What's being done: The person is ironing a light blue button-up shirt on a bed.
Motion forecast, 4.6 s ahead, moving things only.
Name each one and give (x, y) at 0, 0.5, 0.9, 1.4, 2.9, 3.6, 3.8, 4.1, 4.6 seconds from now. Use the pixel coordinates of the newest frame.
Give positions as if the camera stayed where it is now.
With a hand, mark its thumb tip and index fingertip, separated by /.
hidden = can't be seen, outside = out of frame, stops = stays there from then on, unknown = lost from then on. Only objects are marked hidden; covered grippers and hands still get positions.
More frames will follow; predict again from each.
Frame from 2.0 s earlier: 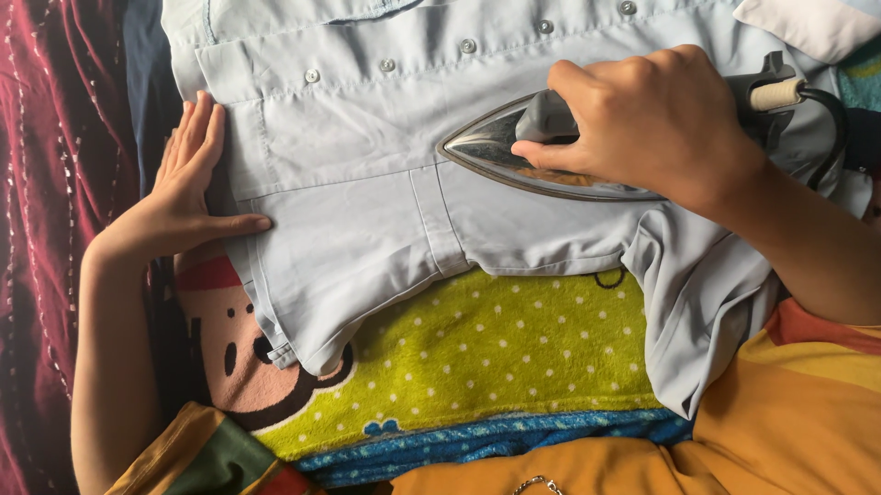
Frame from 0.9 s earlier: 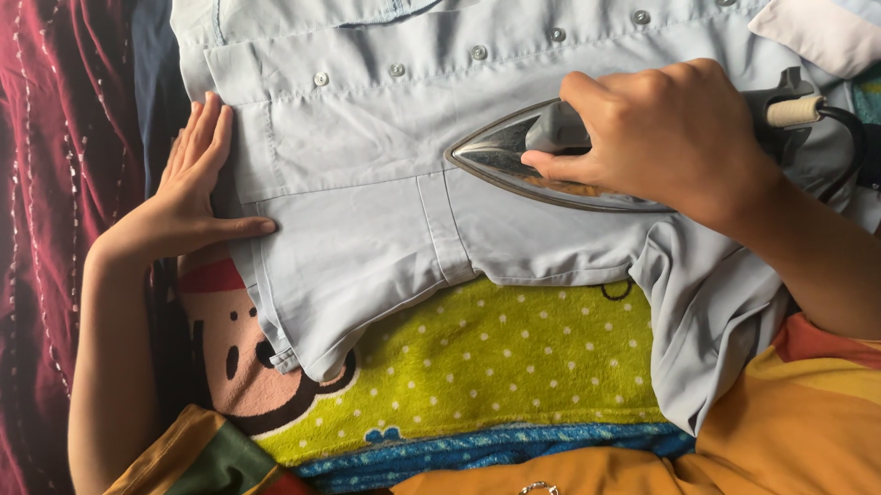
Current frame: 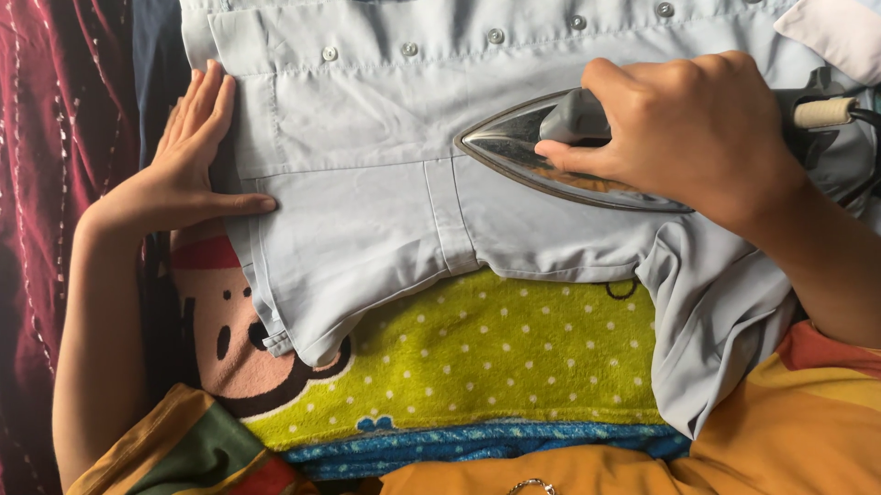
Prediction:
right hand: (550, 151)/(627, 107) (554, 154)/(636, 113) (557, 158)/(638, 115) (550, 154)/(634, 115) (554, 160)/(637, 122) stops

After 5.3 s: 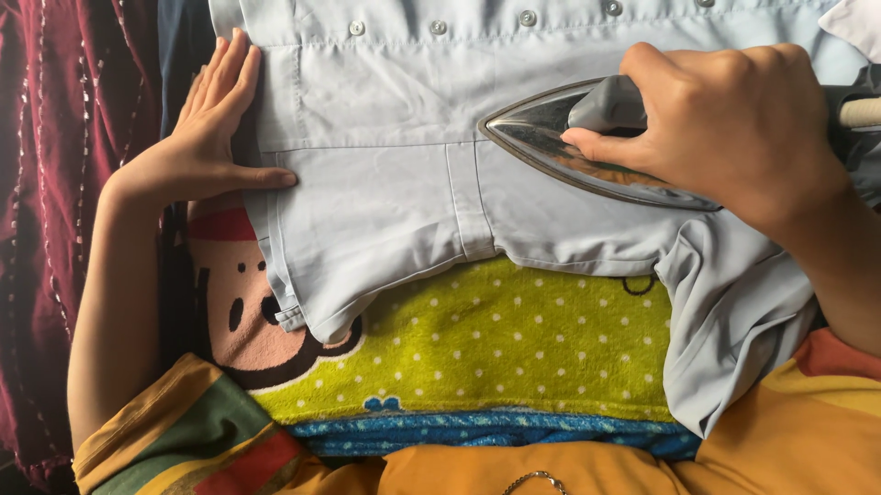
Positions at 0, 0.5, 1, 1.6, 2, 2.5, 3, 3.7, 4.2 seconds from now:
grey and chrome clothes iron: (662, 138) (659, 139) (662, 138) (667, 136) (668, 135) (670, 137) (671, 154) (535, 140) (566, 123)
right hand: (585, 146)/(672, 101) (580, 146)/(665, 104) (581, 146)/(667, 104) (585, 141)/(664, 93) (587, 141)/(669, 96) (588, 144)/(670, 98) (591, 202)/(650, 152) (453, 174)/(506, 115) (481, 120)/(548, 64)

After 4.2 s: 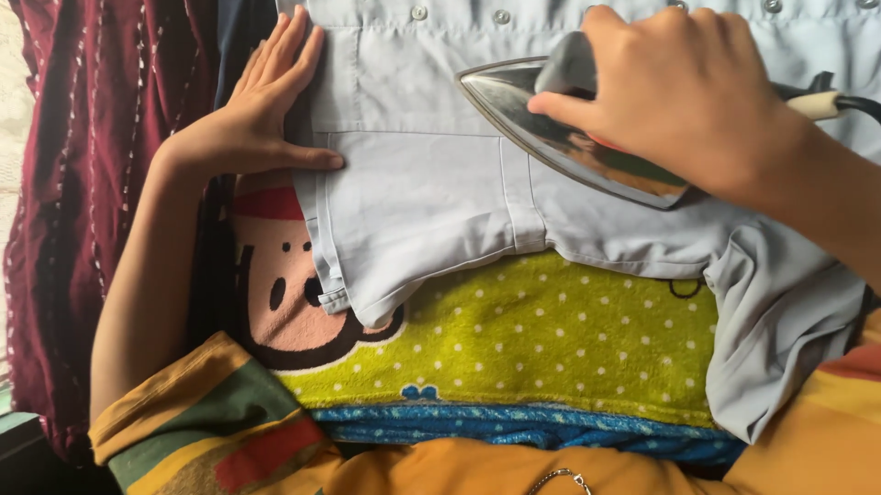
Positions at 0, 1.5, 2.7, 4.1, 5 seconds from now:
grey and chrome clothes iron: (626, 121) (577, 122) (711, 156) (562, 133) (481, 141)
left hand: (336, 169)/(319, 30) (335, 173)/(283, 7) (337, 171)/(332, 33) (308, 81)/(314, 41) (319, 92)/(318, 49)
right hand: (539, 113)/(614, 60) (485, 103)/(546, 48) (625, 159)/(691, 115) (463, 167)/(516, 110) (402, 185)/(448, 126)

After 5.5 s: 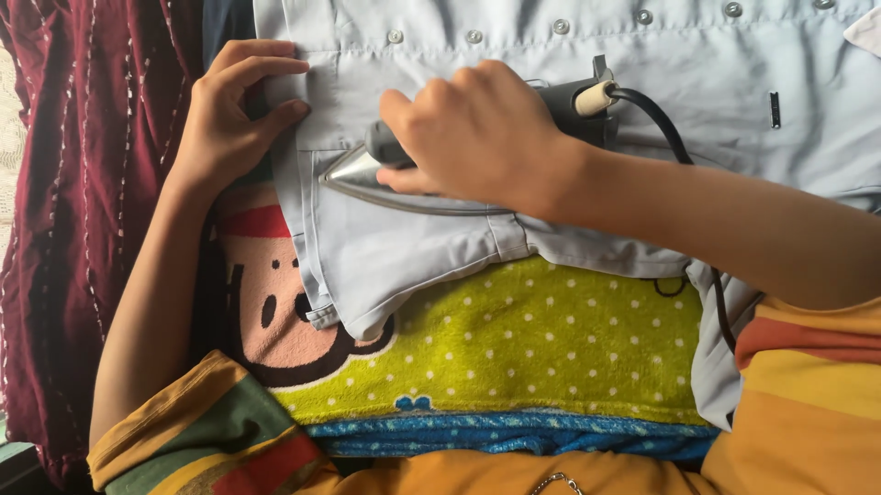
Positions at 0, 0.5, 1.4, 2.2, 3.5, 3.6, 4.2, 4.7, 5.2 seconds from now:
grey and chrome clothes iron: (465, 147) (629, 149) (689, 143) stops
left hand: (305, 112)/(302, 71) (306, 111)/(303, 66) (440, 223)/(449, 133) unknown
right hand: (391, 195)/(432, 135) (540, 170)/(593, 127) (591, 145)/(671, 110) stops

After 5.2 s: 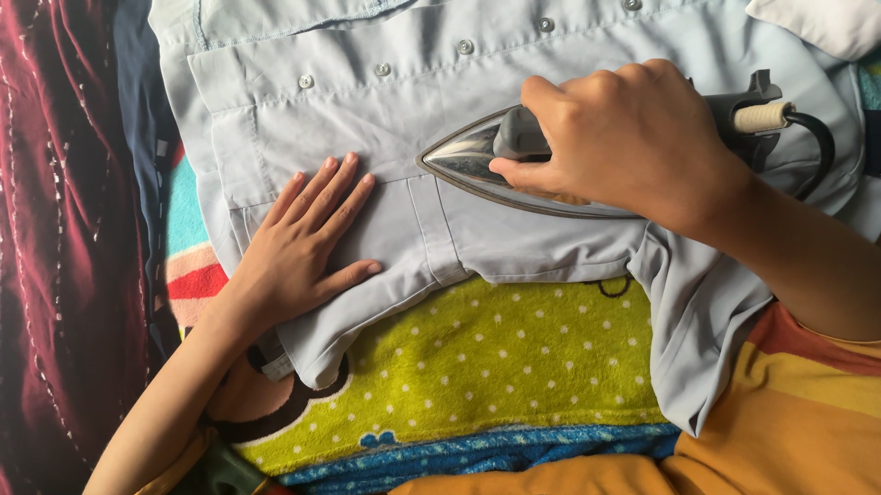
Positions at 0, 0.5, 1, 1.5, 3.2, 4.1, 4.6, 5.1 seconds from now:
grey and chrome clothes iron: (588, 151) (588, 152) (588, 152) (588, 151) (585, 153) (570, 139) (426, 139) (494, 144)
right hand: (503, 166)/(570, 123) (504, 166)/(571, 123) (504, 168)/(571, 124) (503, 167)/(571, 126) (502, 168)/(571, 126) (484, 141)/(543, 94) (349, 160)/(396, 104) (407, 155)/(450, 101)

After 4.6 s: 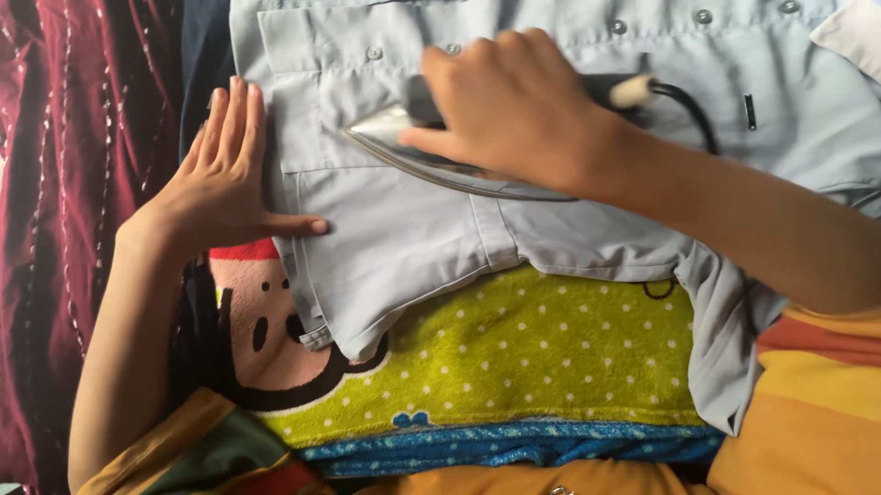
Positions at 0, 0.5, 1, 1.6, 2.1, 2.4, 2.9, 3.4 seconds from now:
grey and chrome clothes iron: (493, 131) (562, 143) (415, 104) (448, 126) (517, 143) (666, 141) (615, 132) (520, 119)
left hand: (321, 236)/(252, 94) (314, 245)/(236, 96) (327, 228)/(210, 83) (325, 230)/(203, 82) (321, 238)/(234, 91) (318, 240)/(266, 101) (313, 241)/(282, 106) (313, 243)/(280, 107)
right hand: (414, 143)/(469, 93) (473, 145)/(522, 95) (345, 101)/(386, 57) (367, 118)/(407, 68) (435, 139)/(486, 95) (578, 134)/(653, 87) (537, 143)/(601, 92) (439, 114)/(494, 62)

